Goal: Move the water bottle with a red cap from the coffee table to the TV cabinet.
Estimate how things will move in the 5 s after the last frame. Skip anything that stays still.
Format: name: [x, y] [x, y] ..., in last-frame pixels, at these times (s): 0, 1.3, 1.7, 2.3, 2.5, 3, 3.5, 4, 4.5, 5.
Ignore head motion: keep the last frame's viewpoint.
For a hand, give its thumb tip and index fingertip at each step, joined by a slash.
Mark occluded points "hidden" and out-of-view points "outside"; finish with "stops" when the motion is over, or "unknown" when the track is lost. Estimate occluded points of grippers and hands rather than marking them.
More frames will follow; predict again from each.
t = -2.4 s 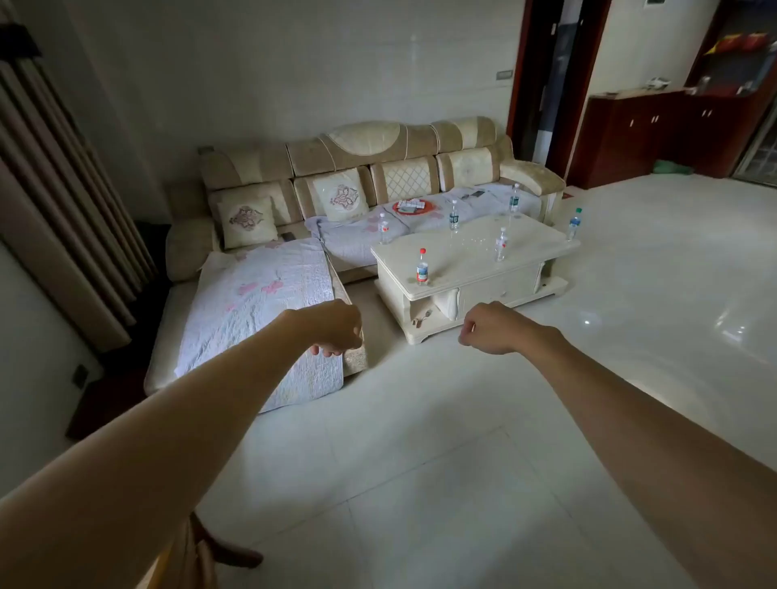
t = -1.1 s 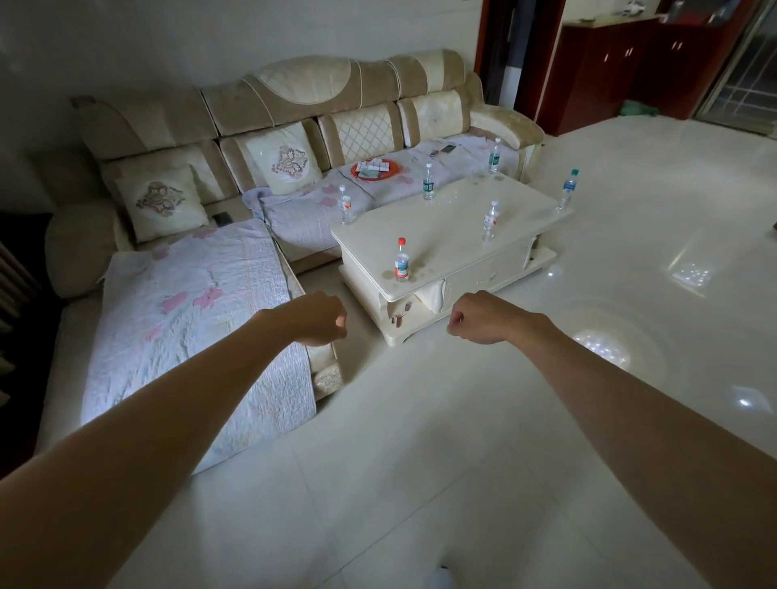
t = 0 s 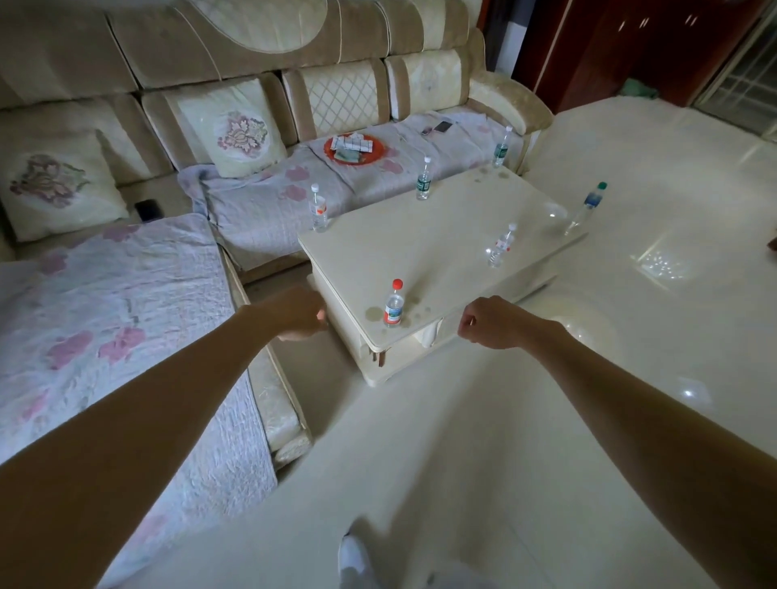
clear water bottle with red cap: [395, 305] [395, 305] [396, 306] [399, 301] [405, 276] [425, 202] [460, 186] [549, 202] [697, 240] outside
left hand: [323, 323]/[317, 329] [362, 260]/[358, 266] [352, 289]/[352, 297] [354, 282]/[355, 286] [361, 266]/[365, 270] [403, 203]/[409, 207] [434, 184]/[440, 188] [519, 203]/[527, 207] [656, 240]/[662, 247] [771, 282]/[776, 284]
right hand: [466, 329]/[468, 338] [416, 275]/[418, 271] [391, 298]/[404, 286] [387, 288]/[400, 281] [392, 264]/[410, 257] [409, 183]/[434, 174] [445, 151]/[472, 147] [542, 166]/[573, 164] [706, 202]/[743, 204] outside

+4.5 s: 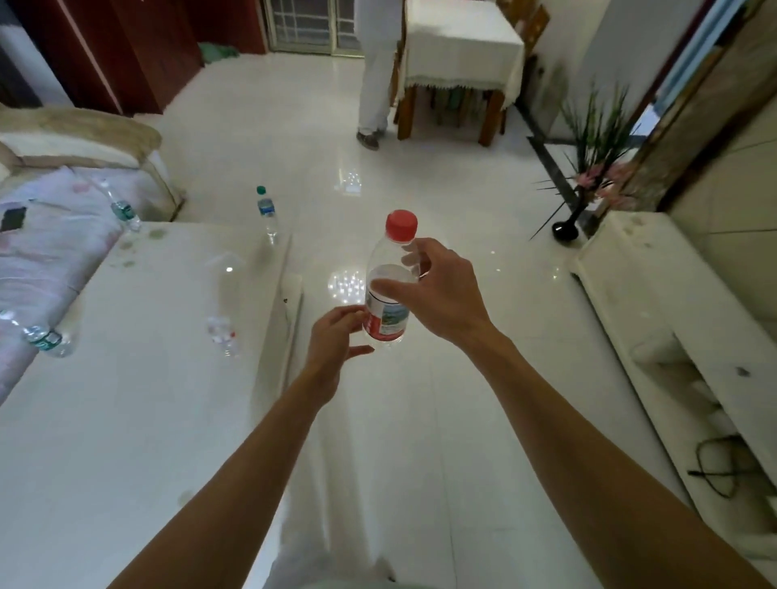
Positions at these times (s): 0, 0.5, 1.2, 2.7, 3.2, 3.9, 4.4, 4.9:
clear water bottle with red cap: [391, 279] [496, 229] [604, 184] [746, 124] outside [764, 176] [729, 210] [718, 223]
left hand: [360, 313]/[370, 311] [463, 261]/[467, 259] [559, 215]/[566, 216] [707, 152]/[709, 154] [747, 156]/[751, 156] [728, 190]/[729, 196] [703, 217]/[705, 221] [698, 228]/[701, 231]
right hand: [373, 277]/[402, 244] [487, 218]/[515, 207] [597, 173]/[624, 174] [744, 117]/[764, 123] outside [762, 167]/[775, 173] [719, 206]/[733, 211] [710, 220]/[722, 226]

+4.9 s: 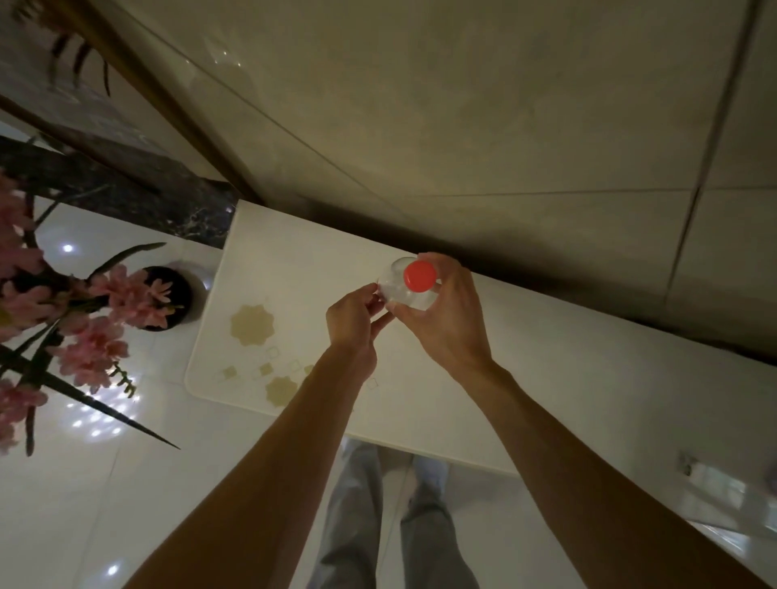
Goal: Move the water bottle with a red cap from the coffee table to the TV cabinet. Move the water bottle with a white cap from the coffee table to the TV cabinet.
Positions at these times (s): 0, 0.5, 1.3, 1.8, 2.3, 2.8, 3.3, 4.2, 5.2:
clear water bottle with red cap: [408, 283] [407, 287] [393, 273] stops
left hand: [373, 293]/[382, 287] [374, 300]/[385, 298] [614, 405]/[553, 382] unknown
right hand: [385, 295]/[414, 261] [388, 306]/[420, 259] outside unknown

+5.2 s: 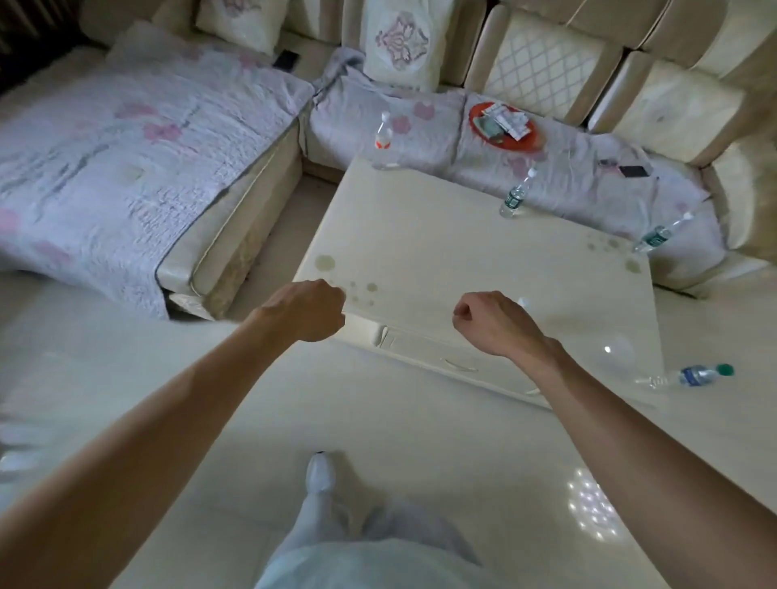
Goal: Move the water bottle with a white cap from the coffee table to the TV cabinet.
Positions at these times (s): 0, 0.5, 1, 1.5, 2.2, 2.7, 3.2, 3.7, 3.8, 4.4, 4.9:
clear water bottle with white cap and red-white label: [507, 320] [507, 320] [507, 320] [510, 320] [537, 288] [593, 279] [691, 391] outside outside outside outside
left hand: [338, 306]/[331, 309] [467, 258]/[457, 262] [507, 264]/[497, 270] [497, 279]/[496, 283] [502, 260]/[504, 266] [570, 262]/[575, 268] [656, 366]/[651, 373] outside outside outside outside
right hand: [462, 313]/[458, 319] [551, 294]/[552, 305] [567, 296]/[563, 295] [509, 313]/[527, 310] [535, 272]/[557, 276] [601, 249]/[637, 251] [716, 359]/[766, 383] outside outside outside unknown

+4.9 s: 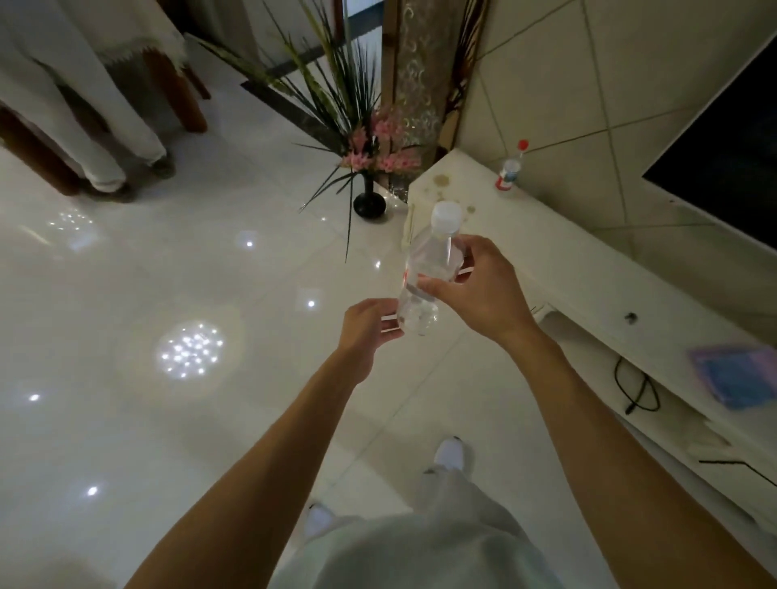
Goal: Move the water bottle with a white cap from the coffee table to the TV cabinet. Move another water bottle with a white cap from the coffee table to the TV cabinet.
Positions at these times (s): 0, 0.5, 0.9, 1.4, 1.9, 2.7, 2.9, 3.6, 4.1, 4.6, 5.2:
clear water bottle with white cap and red-white label: [430, 270] [555, 173] [543, 135] [532, 109] [532, 105] [514, 143] [508, 154] [505, 169] [506, 166] stops
left hand: [397, 310]/[401, 306] [503, 217]/[511, 216] [502, 172]/[509, 172] [498, 131]/[500, 137] [501, 121]/[503, 129] [495, 154]/[493, 162] [490, 162]/[492, 167] [488, 171]/[491, 176] [488, 171]/[493, 173] [492, 133]/[496, 141] [560, 62]/[553, 71]
right hand: [414, 278]/[445, 240] [553, 171]/[574, 151] [541, 126]/[562, 117] [528, 97]/[551, 93] [529, 91]/[552, 88] [506, 145]/[521, 148] [501, 154]/[516, 161] [500, 166]/[512, 170] [500, 169]/[514, 171] [534, 151]/[543, 149] [606, 86]/[606, 92]

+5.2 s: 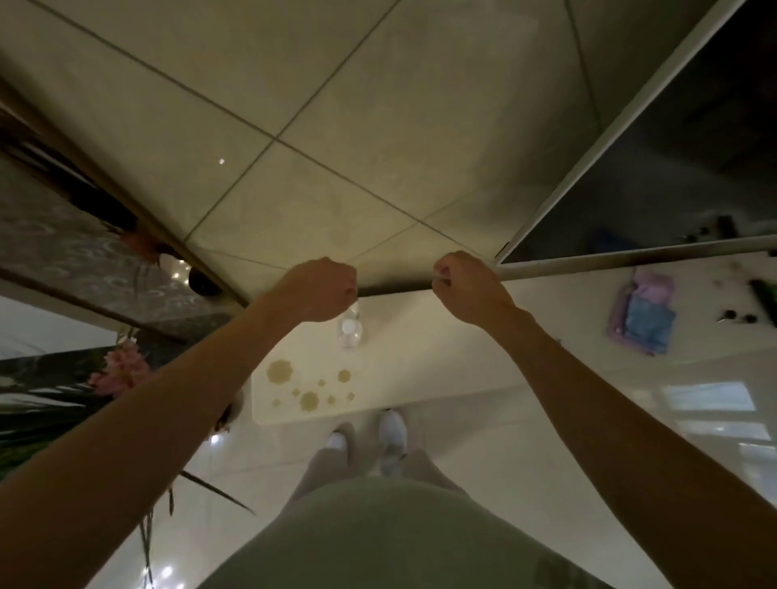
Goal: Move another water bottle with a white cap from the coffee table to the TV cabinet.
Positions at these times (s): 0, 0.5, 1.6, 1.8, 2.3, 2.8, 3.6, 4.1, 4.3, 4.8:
left hand: [351, 284]/[348, 288] [381, 310]/[369, 312] outside outside outside outside unknown
right hand: [439, 279]/[439, 274] [477, 349]/[486, 334] outside outside outside unknown

